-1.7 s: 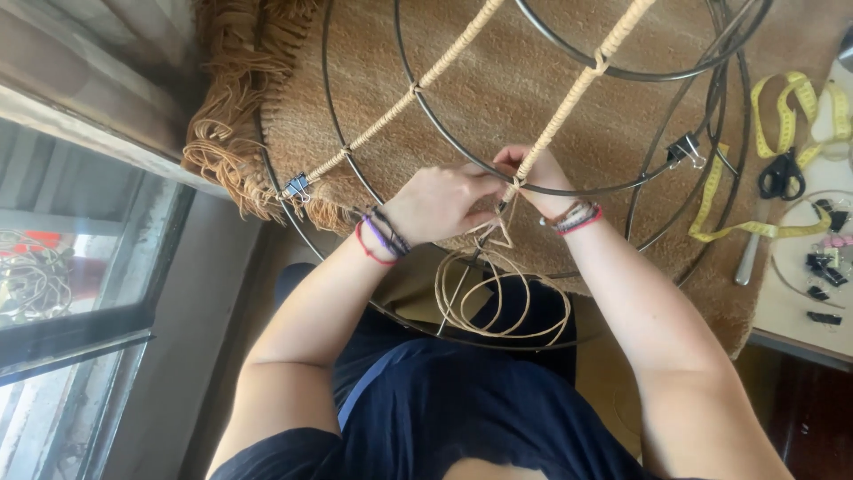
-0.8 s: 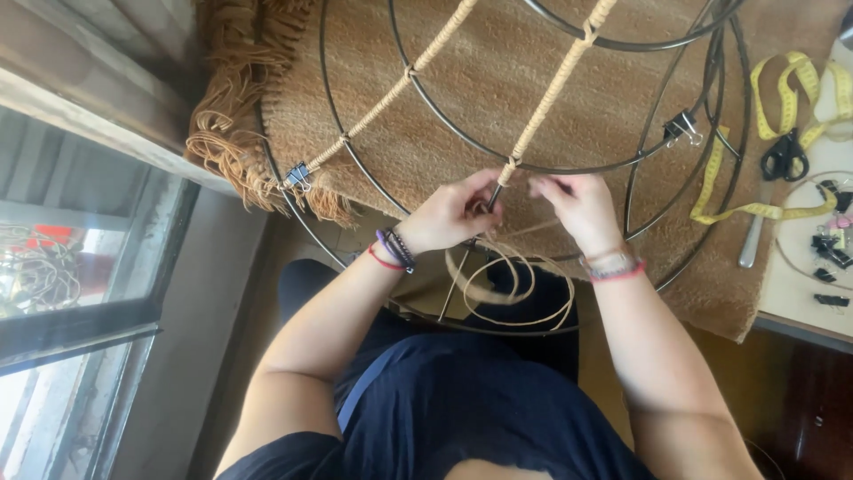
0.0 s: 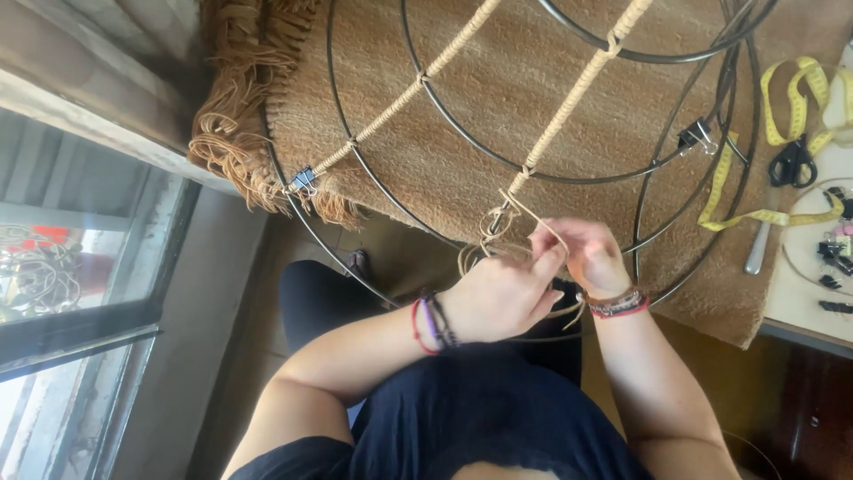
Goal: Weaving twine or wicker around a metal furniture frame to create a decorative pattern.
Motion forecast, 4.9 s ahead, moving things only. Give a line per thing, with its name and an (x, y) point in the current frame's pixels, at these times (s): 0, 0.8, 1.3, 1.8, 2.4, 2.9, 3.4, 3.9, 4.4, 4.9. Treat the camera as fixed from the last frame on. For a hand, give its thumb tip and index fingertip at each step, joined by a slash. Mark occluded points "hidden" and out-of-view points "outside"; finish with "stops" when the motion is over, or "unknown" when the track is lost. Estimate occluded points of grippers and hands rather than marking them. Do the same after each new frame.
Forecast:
tan twine strand: (507, 240) (514, 255) (549, 230) (535, 256) (518, 250) (537, 225) (526, 226) (522, 235) (518, 229) (519, 228)
black binder clip: (694, 135) (694, 135) (694, 135) (694, 135) (694, 135) (703, 136) (620, 213) (531, 184) (513, 191) (513, 191)
left hand: (552, 295)/(559, 253) (510, 208)/(506, 189) (551, 280)/(537, 219) (511, 198)/(492, 168) (519, 218)/(503, 205) (503, 213)/(487, 201) (517, 210)/(491, 204) (521, 215)/(490, 204) (506, 196)/(491, 181) (481, 195)/(499, 154)
right hand: (595, 245)/(540, 233) (474, 180)/(484, 176) (564, 207)/(532, 214) (533, 205)/(533, 210) (515, 195)/(514, 184) (720, 141)/(684, 144) (619, 225)/(620, 197) (540, 186)/(537, 171) (555, 209)/(551, 182) (551, 264)/(551, 257)

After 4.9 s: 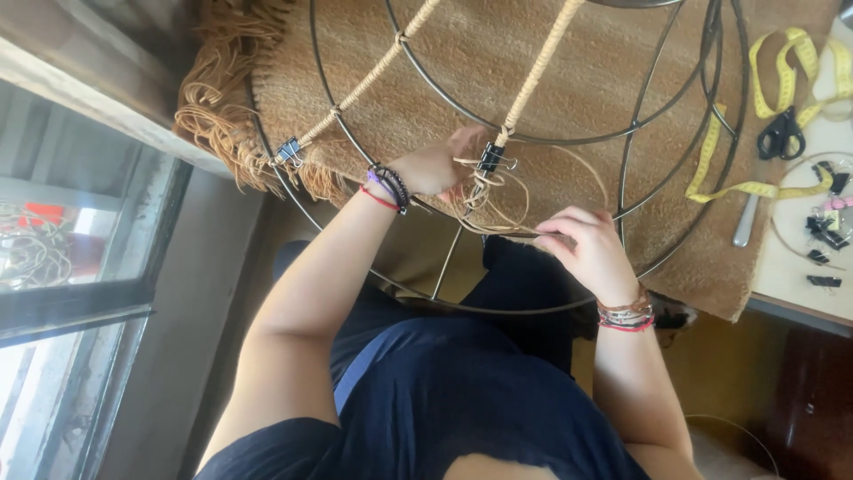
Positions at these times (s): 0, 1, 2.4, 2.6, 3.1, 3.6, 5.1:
tan twine strand: (507, 207) (476, 210) (469, 202) (470, 209) (486, 251) (493, 235) (471, 257)
left hand: (468, 175)/(484, 133) (396, 206)/(413, 193) (484, 260)/(477, 252) (490, 261)/(486, 261) (472, 261)/(474, 261) (457, 258)/(441, 266) (381, 241)/(369, 251)
right hand: (539, 241)/(539, 234) (589, 185)/(594, 168) (530, 259)/(529, 267) (508, 271)/(506, 242) (535, 243)/(522, 208) (496, 266)/(486, 230) (572, 204)/(560, 190)

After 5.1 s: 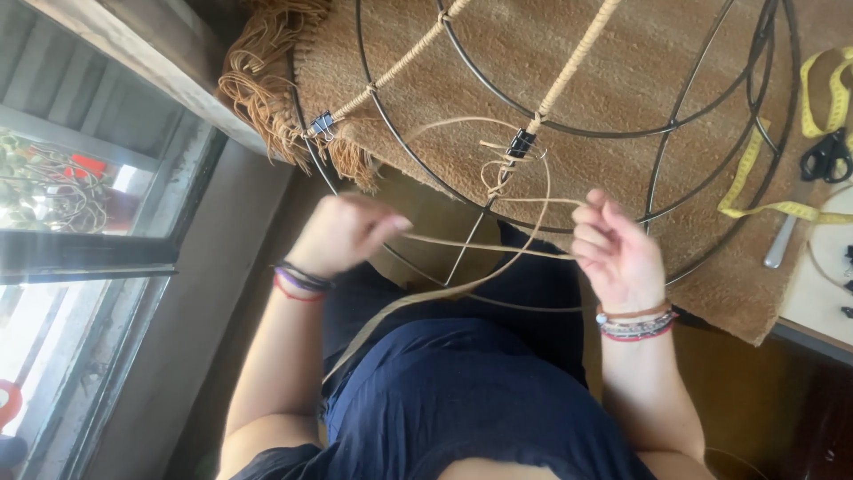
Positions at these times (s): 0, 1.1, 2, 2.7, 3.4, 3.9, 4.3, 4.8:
tan twine strand: (493, 248) (478, 293) (495, 284) (496, 248) (497, 261) (500, 199) (492, 245) (513, 273)
left hand: (407, 221)/(392, 230) (371, 165)/(381, 133) (489, 221)/(480, 205) (414, 211)/(401, 227) (386, 159)/(382, 161) (493, 215)/(486, 204) (498, 265)/(488, 262) (416, 182)/(416, 152)
right hand: (602, 207)/(591, 192) (565, 200)/(560, 199) (531, 233)/(528, 226) (582, 209)/(563, 210) (592, 209)/(587, 207) (528, 198)/(525, 196) (551, 222)/(537, 224) (560, 207)/(558, 203)

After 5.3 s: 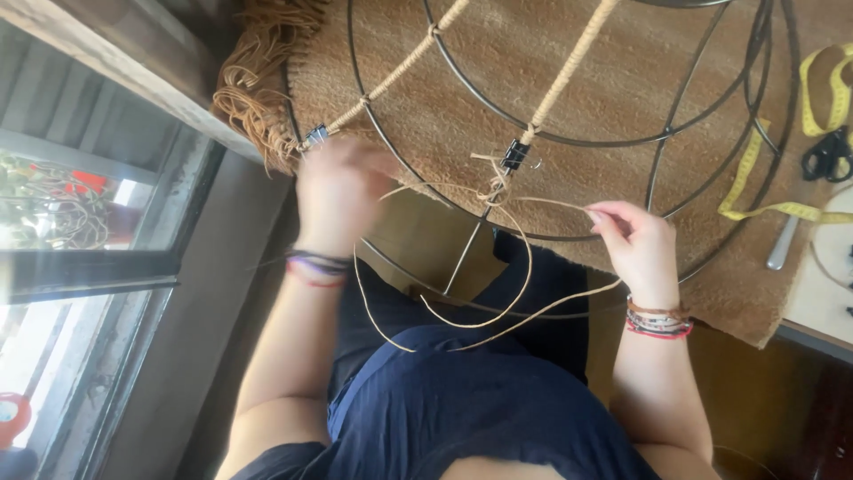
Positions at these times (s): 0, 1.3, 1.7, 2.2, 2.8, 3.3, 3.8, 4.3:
tan twine strand: (513, 273) (478, 245) (489, 270) (480, 273) (485, 247) (485, 255) (468, 276) (487, 238)
left hand: (383, 181)/(390, 170) (374, 172)/(356, 187) (460, 189)/(468, 129) (418, 194)/(407, 179) (502, 271)/(487, 259) (405, 186)/(397, 162) (249, 167)/(246, 181) (488, 204)/(472, 199)
right hand: (593, 218)/(589, 210) (585, 212)/(571, 211) (549, 196)/(550, 193) (541, 199)/(540, 196) (533, 229)/(515, 245) (581, 203)/(574, 199) (592, 190)/(590, 187) (516, 199)/(510, 197)

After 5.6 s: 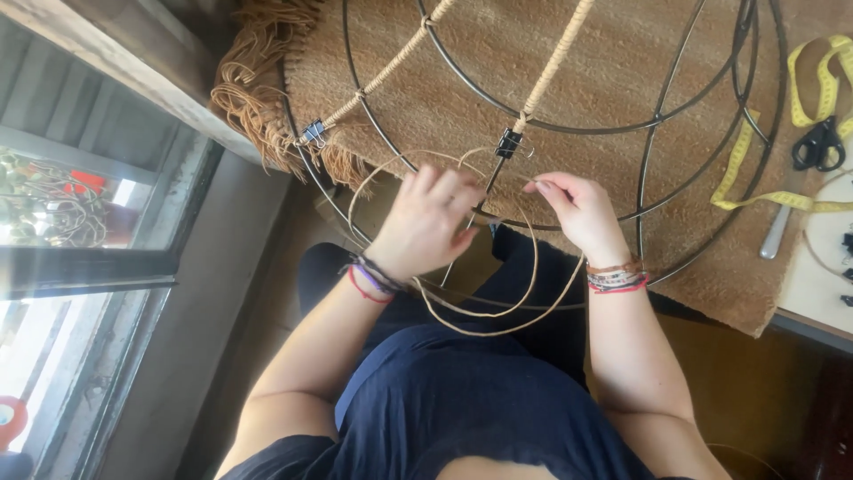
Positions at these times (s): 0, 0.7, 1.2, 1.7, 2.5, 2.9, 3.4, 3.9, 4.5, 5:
tan twine strand: (507, 273) (477, 231) (496, 254) (470, 248) (465, 234) (474, 270) (479, 272) (510, 279) (505, 287) (451, 268)
left hand: (470, 230)/(479, 195) (387, 187)/(371, 207) (467, 191)/(456, 173) (469, 188)/(452, 161) (407, 194)/(388, 212) (409, 194)/(403, 173) (364, 208)/(316, 151) (471, 183)/(472, 161) (467, 187)/(452, 178) (334, 230)/(296, 207)
right hand: (541, 187)/(530, 186) (581, 190)/(567, 187) (545, 185)/(541, 177) (527, 184)/(522, 176) (562, 208)/(549, 228) (570, 196)/(561, 213) (569, 196)/(558, 213) (566, 199)/(555, 214) (556, 204)/(540, 218) (560, 200)/(542, 213)

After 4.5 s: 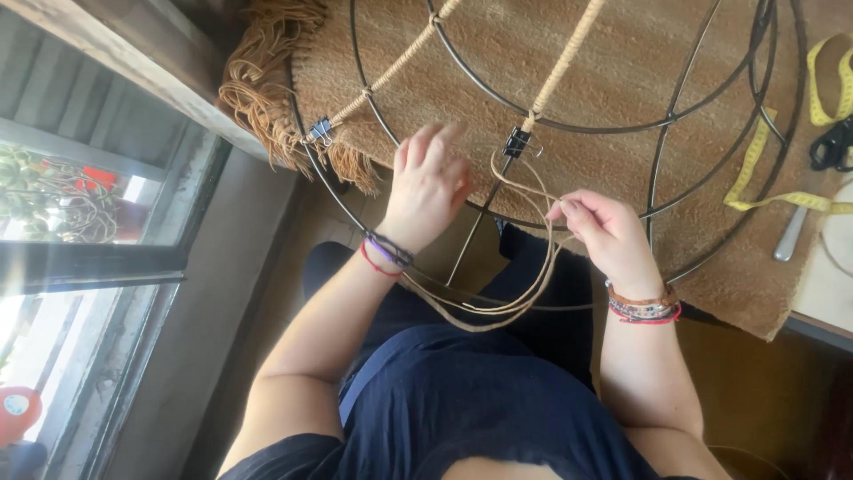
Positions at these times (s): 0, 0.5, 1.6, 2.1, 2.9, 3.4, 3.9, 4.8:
tan twine strand: (513, 287) (459, 266) (503, 256) (515, 259) (531, 262) (525, 245) (461, 242) (438, 264)
black binder clip: (516, 143) (516, 143) (516, 143) (577, 130) (583, 105) stops
left hand: (476, 184)/(461, 175) (341, 226)/(304, 202) (506, 161)/(479, 182) (489, 160)/(496, 185) (498, 169)/(517, 134) (507, 195)/(497, 199) (387, 210)/(386, 219) (301, 161)/(267, 121)
right hand: (567, 203)/(551, 217) (571, 198)/(553, 211) (545, 156)/(538, 139) (585, 145)/(582, 146) (575, 177)/(575, 192) (554, 181)/(544, 188) (537, 186)/(521, 161) (538, 180)/(516, 161)

